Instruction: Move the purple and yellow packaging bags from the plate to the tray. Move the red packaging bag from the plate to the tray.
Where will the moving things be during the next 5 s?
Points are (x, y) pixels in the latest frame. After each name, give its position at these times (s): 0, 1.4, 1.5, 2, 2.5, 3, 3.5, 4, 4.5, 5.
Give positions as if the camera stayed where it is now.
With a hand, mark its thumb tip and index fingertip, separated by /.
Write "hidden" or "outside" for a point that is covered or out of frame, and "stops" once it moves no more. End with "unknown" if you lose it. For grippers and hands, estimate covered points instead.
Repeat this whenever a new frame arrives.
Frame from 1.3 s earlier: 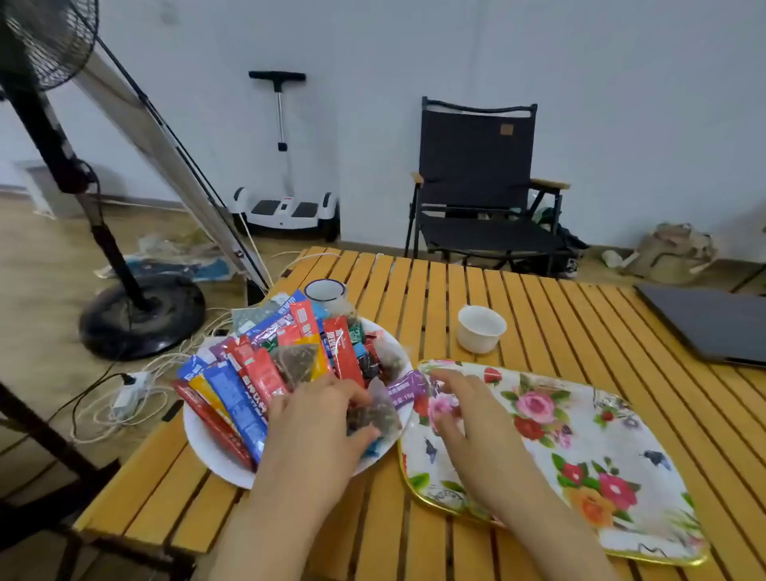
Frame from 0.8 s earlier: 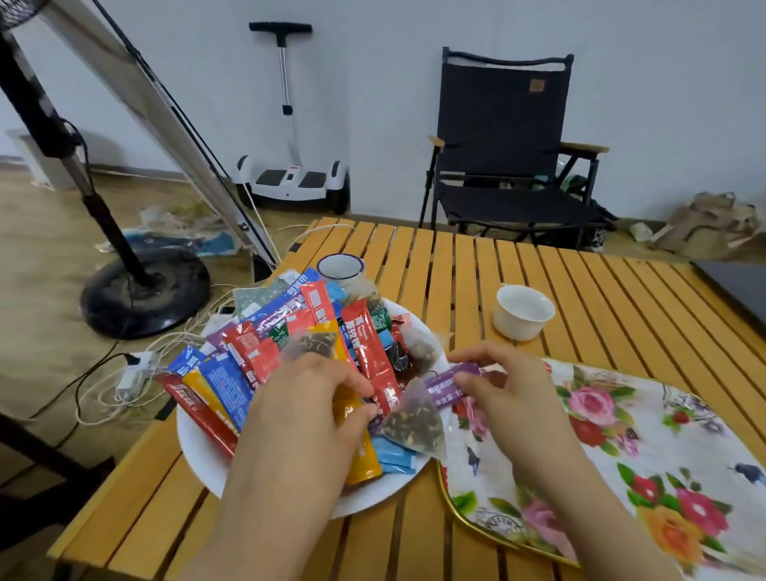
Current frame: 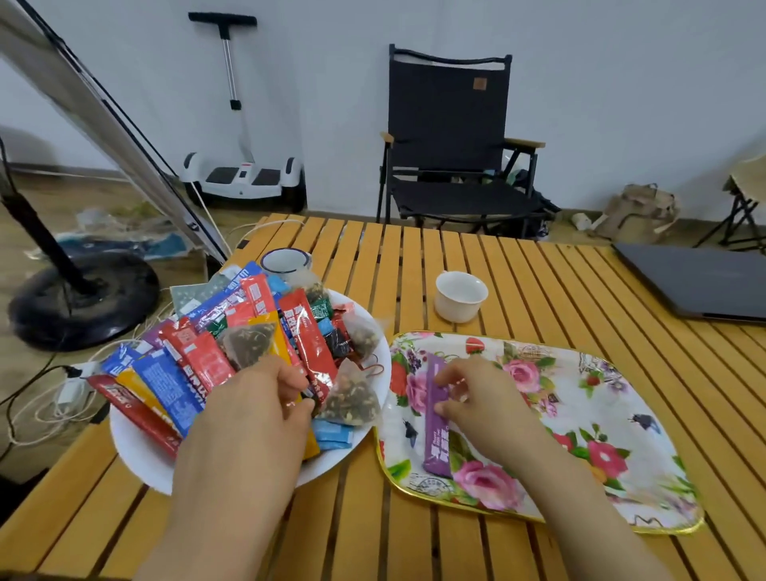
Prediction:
yellow stick packet: (283, 365) (298, 347) (310, 340) (462, 413) (458, 426) (461, 415) stops
bunch of light red stick packets: (213, 355) (213, 355) (213, 355) (213, 355) (213, 355) (213, 355) (195, 408) (211, 350) (188, 348) (190, 350)
pyramid tea bag: (248, 344) (248, 344) (248, 344) (248, 344) (248, 344) (248, 344) (252, 361) (173, 348) (211, 377) (202, 385)
left hand: (310, 388)/(307, 385) (311, 358)/(298, 379) (323, 358)/(310, 379) (253, 365)/(254, 349) (180, 389)/(118, 388) (190, 382)/(155, 369) (261, 345)/(254, 332) (150, 340)/(133, 329) (200, 362)/(199, 358) (214, 400)/(202, 362)
right hand: (435, 398)/(434, 372) (326, 399)/(327, 417) (327, 412)/(333, 425) (480, 456)/(511, 467) (445, 387)/(443, 393) (227, 423)/(262, 374) (252, 418)/(271, 413) (268, 377)/(287, 347) (249, 374)/(277, 346) (257, 378)/(272, 368)

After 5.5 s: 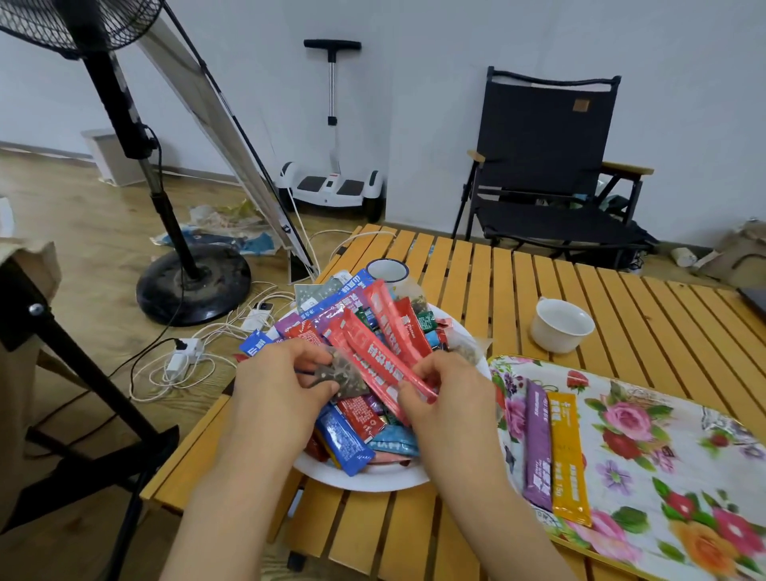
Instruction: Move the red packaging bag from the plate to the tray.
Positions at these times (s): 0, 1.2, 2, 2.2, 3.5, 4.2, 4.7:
bunch of light red stick packets: (379, 351) (592, 350) (608, 462) (599, 466) (627, 468) stops
dark red stick packet: (412, 329) (412, 329) (412, 329) (412, 329) (412, 329) (390, 355) (413, 311)
dark red stick packet: (316, 447) (316, 447) (316, 447) (316, 447) (316, 447) (292, 416) (263, 373)
pyramid tea bag: (341, 375) (375, 383) (374, 402) stops
left hand: (337, 383)/(336, 361) (367, 356)/(388, 335) (598, 468)/(618, 435) (602, 481)/(615, 442) (310, 328)/(321, 306) (268, 374)/(251, 344) (240, 334)/(235, 317)
right hand: (394, 370)/(409, 370) (599, 396)/(608, 387) (620, 461)/(621, 397) (615, 469)/(592, 409) (488, 358)/(447, 340) (416, 381)/(392, 362) (428, 333)/(406, 318)

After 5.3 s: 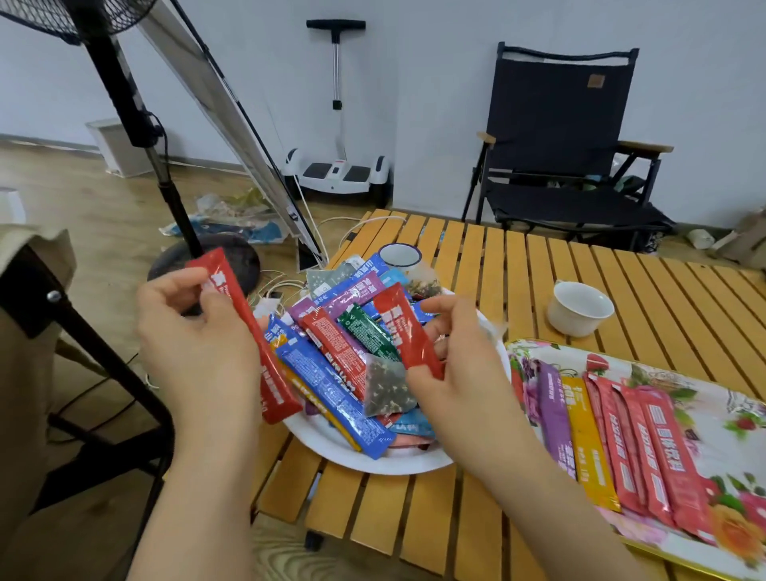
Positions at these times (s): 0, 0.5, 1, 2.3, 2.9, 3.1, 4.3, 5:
dark red stick packet: (408, 332) (393, 380) (434, 352) outside outside outside (743, 488) (743, 488)
dark red stick packet: (245, 335) (304, 404) (272, 313) (681, 412) (733, 418) (697, 406) (713, 404) outside
dark red stick packet: (339, 356) (344, 354) (364, 398) (764, 420) (720, 473) (720, 480) stops
left hand: (213, 277)/(219, 265) (322, 319)/(312, 312) (324, 311)/(322, 322) (611, 396)/(684, 325) (657, 387)/(631, 349) (627, 374)/(610, 344) (624, 371)/(602, 341) (605, 458)/(636, 418)
right hand: (412, 349)/(417, 302) (366, 393)/(384, 355) (413, 366)/(431, 322) (755, 441)/outside (723, 480)/(741, 470) (750, 476)/(763, 438) (664, 441)/(653, 434) outside

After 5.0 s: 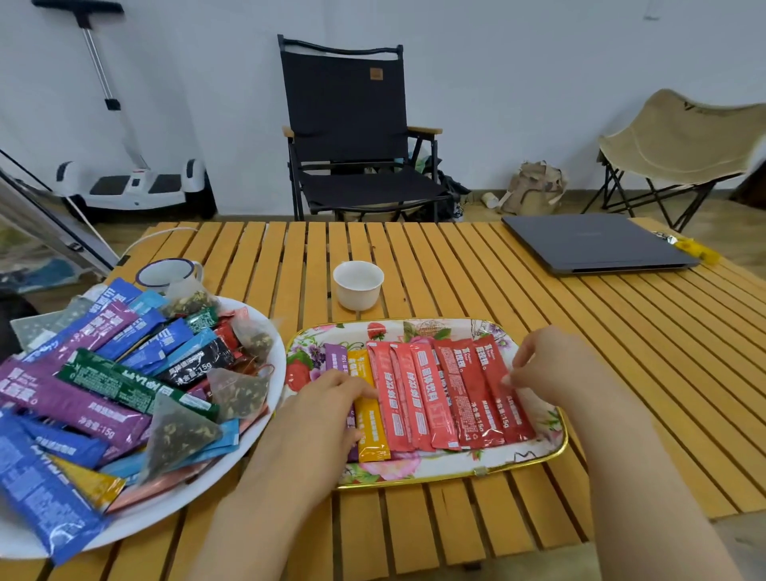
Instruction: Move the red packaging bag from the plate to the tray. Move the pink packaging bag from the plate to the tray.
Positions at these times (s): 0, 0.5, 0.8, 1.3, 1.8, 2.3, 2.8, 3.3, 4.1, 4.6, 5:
dark red stick packet: (503, 389) (492, 393) (447, 396) stops
pale pink stick packet: (162, 485) (162, 485) (162, 485) (162, 485) (162, 485) (162, 485) (162, 485) (181, 456) (214, 407) (200, 419) (263, 366)
pyramid tea bag: (177, 435) (177, 435) (177, 435) (172, 434) (166, 434) (143, 411) (151, 443) (171, 436) (157, 419) (152, 421) (147, 430)
pyramid tea bag: (237, 393) (237, 393) (237, 393) (237, 393) (226, 395) (226, 396) (222, 394) (228, 395) (232, 373) (222, 376) (231, 397)
left hand: (367, 417)/(386, 374) (360, 403)/(378, 373) (366, 409)/(382, 387) (143, 352)/(180, 332) (187, 454)/(156, 422) (132, 394)/(121, 409) (162, 422)/(164, 423) (214, 458)/(214, 426) (199, 425)/(199, 404) (197, 425)/(199, 398) (254, 394)/(247, 356)
right hand: (496, 380)/(516, 368) (476, 370)/(483, 368) (458, 390)/(464, 378) (342, 347)/(341, 358) (231, 405)/(229, 398) (237, 408)/(227, 400) (234, 400)/(228, 393) (231, 408)/(232, 386) (259, 362)/(240, 335) (235, 370)/(223, 339) (322, 326)/(310, 307)

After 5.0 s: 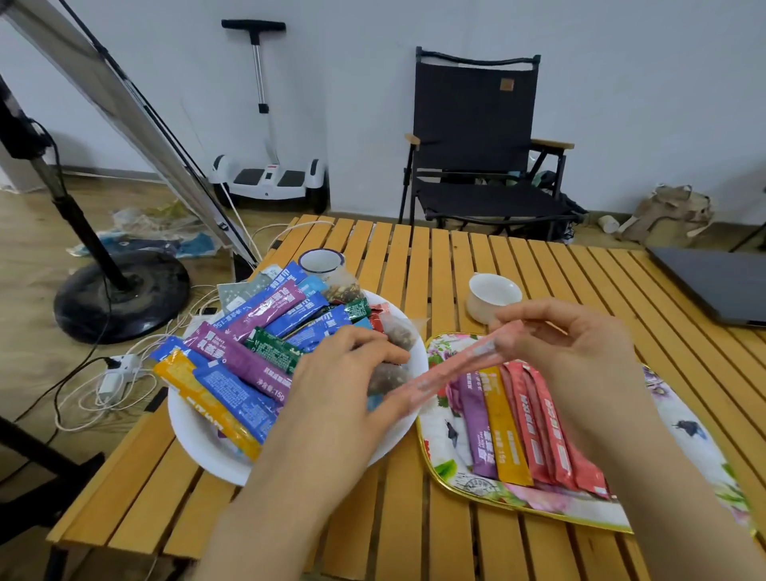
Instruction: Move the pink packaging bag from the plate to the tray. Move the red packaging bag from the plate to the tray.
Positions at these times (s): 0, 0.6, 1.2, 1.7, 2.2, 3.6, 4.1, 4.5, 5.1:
pale pink stick packet: (452, 367) (509, 372) (534, 423) (538, 430) (536, 418) stops
dark red stick packet: hidden hidden hidden hidden hidden (353, 342) (354, 350) (369, 320) (451, 294)
light red stick packet: hidden hidden hidden hidden hidden (359, 360) (368, 350) (378, 339) (467, 324)
pyramid tea bag: (331, 404) (329, 421) stops
left hand: (432, 391)/(419, 353) (458, 373)/(475, 382) (505, 438)/(512, 422) (511, 429)/(528, 427) (307, 363)/(325, 343) (345, 408)/(341, 380) (346, 404)/(339, 374) (352, 399)/(343, 359) (440, 328)/(443, 316)
right hand: (497, 337)/(493, 317) (570, 356)/(562, 337) (531, 397)/(539, 372) (524, 390)/(511, 373) (391, 371)/(377, 342) (386, 367)/(361, 336) (376, 354)/(368, 347) (419, 310)/(406, 304) (519, 264)/(525, 264)

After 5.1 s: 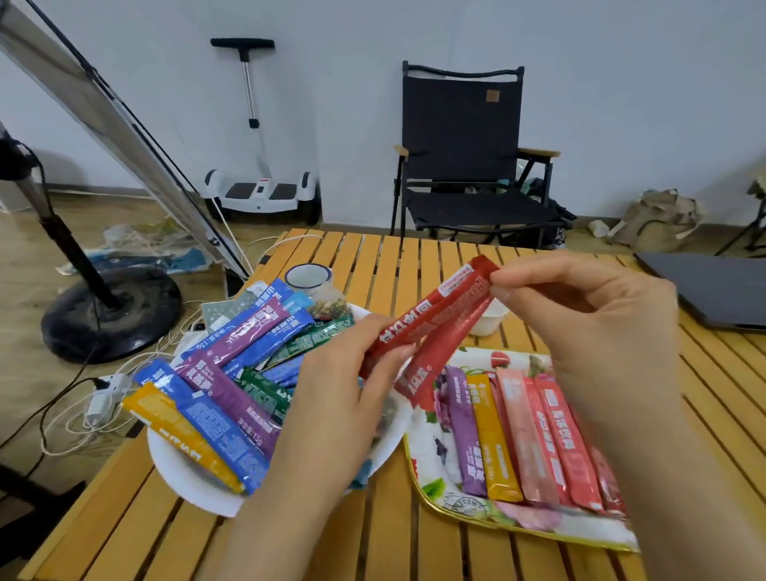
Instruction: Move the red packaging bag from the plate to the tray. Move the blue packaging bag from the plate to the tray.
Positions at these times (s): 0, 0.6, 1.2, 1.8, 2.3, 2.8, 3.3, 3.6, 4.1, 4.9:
dark red stick packet: (429, 311) (529, 384) (533, 438) (504, 424) (502, 423) (473, 422) stops
light red stick packet: (443, 344) (565, 403) (565, 439) (567, 446) (565, 445) (547, 427) stops
left hand: (418, 347)/(423, 333) (506, 403)/(513, 399) (528, 451)/(541, 436) (530, 453)/(532, 400) (532, 458)/(524, 398) (391, 358)/(412, 353) (239, 368)/(252, 335) (245, 356)/(245, 321) (256, 357)/(243, 320) (266, 356)/(264, 330)
right hand: (494, 280)/(498, 281) (613, 352)/(614, 348) (555, 436)/(544, 406) (544, 438)/(527, 385) (542, 435)/(523, 384) (441, 380)/(425, 357) (323, 374)/(319, 330) (318, 404)/(308, 372) (345, 401)/(318, 370) (326, 372)/(326, 337)

